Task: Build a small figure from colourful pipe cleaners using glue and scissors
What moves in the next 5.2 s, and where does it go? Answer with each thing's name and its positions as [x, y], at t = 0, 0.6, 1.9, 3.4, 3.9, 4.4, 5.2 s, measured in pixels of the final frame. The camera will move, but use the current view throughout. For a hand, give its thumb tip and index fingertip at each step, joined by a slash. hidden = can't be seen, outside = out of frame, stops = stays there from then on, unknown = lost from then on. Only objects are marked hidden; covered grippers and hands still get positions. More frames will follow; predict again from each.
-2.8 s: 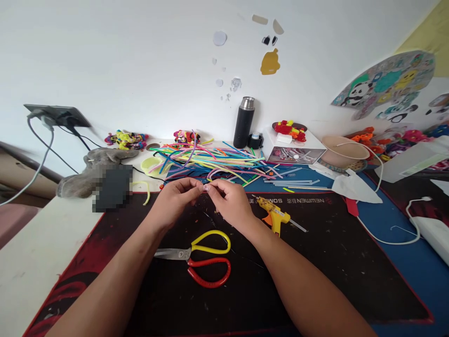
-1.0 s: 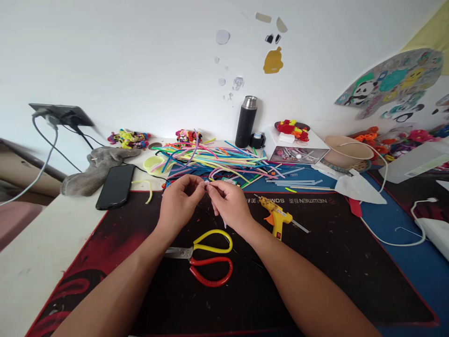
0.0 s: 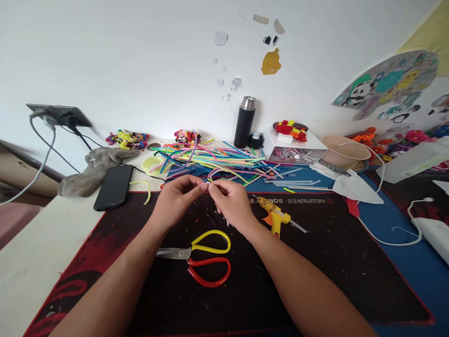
pale lilac pipe cleaner: [209, 186] [207, 185] [206, 189] [212, 205] [215, 207] [206, 187] [202, 189]
right hand: [208, 184]/[206, 194] [208, 183]/[205, 193] [206, 185]/[205, 195] [200, 187]/[199, 199] [201, 187]/[200, 195] [203, 189]/[200, 198] [202, 192]/[200, 203]

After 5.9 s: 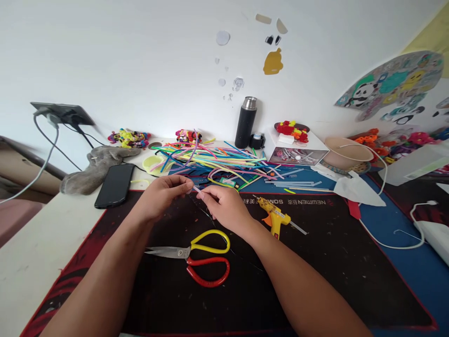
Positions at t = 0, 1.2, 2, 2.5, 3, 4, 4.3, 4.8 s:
left hand: [198, 185]/[192, 190] [199, 183]/[194, 195] [203, 190]/[203, 193] [199, 180]/[196, 189] [201, 180]/[193, 191] [200, 184]/[198, 187] [199, 179]/[193, 187] [196, 179]/[193, 186]

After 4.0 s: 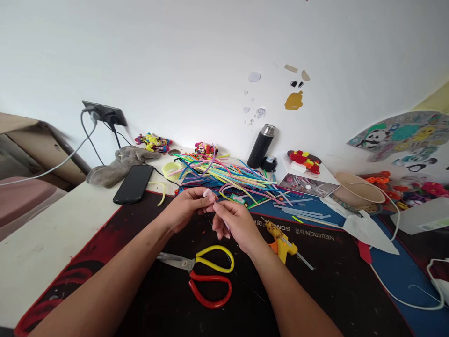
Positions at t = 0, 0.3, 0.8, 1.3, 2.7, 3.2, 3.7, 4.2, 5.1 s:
pale lilac pipe cleaner: [213, 201] [214, 200] [210, 197] [202, 193] [212, 205] [212, 204] [210, 200] [213, 201] [213, 204]
pink lighter: hidden hidden hidden hidden [232, 215] [224, 215] [225, 219] [193, 235] [229, 209]
left hand: [218, 198]/[213, 200] [218, 193]/[209, 199] [214, 192]/[209, 198] [208, 184]/[202, 191] [219, 197]/[215, 202] [218, 197]/[216, 202] [216, 195]/[212, 199] [223, 204]/[215, 201] [221, 202]/[217, 197]
right hand: [213, 202]/[209, 213] [211, 204]/[206, 211] [212, 203]/[208, 212] [221, 199]/[215, 207] [229, 203]/[224, 211] [222, 202]/[215, 211] [223, 208]/[217, 218] [188, 238]/[188, 248] [229, 199]/[225, 218]

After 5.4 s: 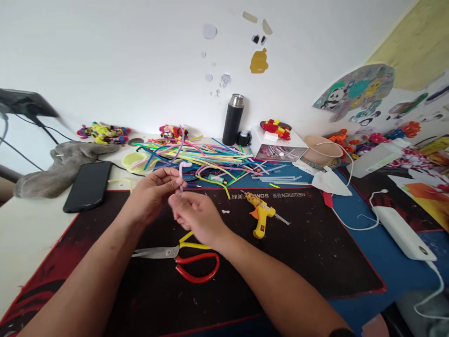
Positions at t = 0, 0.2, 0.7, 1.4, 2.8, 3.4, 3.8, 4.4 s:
pale lilac pipe cleaner: [181, 178] [183, 182] [187, 186] [189, 195] [191, 200] [187, 197] stops
pink lighter: [180, 198] [173, 215] [191, 197] [199, 191] [202, 189] [200, 190] [203, 190] [203, 190]
left hand: [186, 181]/[180, 176] [189, 182]/[181, 175] [193, 184]/[186, 177] [198, 194]/[188, 183] [202, 199]/[191, 188] [197, 193]/[185, 185] stops
right hand: [173, 193]/[182, 214] [154, 216]/[184, 230] [179, 198]/[197, 216] [193, 188]/[201, 206] [194, 187]/[198, 204] [194, 185]/[199, 204] [195, 186]/[206, 204] unknown

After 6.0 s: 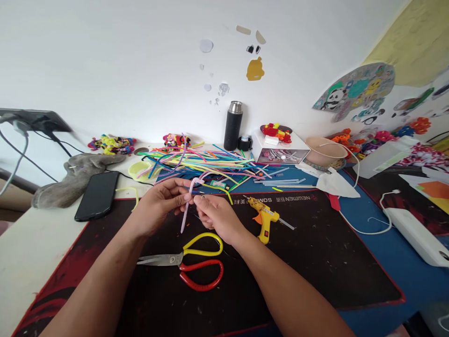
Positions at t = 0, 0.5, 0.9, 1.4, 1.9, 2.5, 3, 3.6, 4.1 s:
pale lilac pipe cleaner: [189, 200] [191, 186] [192, 187] [193, 190] [193, 192] [191, 189] [190, 191] [190, 194] [192, 196]
pink lighter: [201, 198] [200, 201] [199, 204] [199, 203] [201, 201] [191, 212] [196, 206] stops
left hand: [198, 198]/[193, 189] [193, 186]/[189, 189] [190, 186]/[188, 189] [194, 188]/[190, 191] stops
right hand: [193, 195]/[203, 211] [191, 199]/[206, 216] [191, 202]/[207, 217] [191, 204]/[206, 218] [194, 201]/[207, 216] [180, 211]/[199, 224] [186, 205]/[207, 220] [187, 208]/[202, 222] [189, 208]/[203, 221]

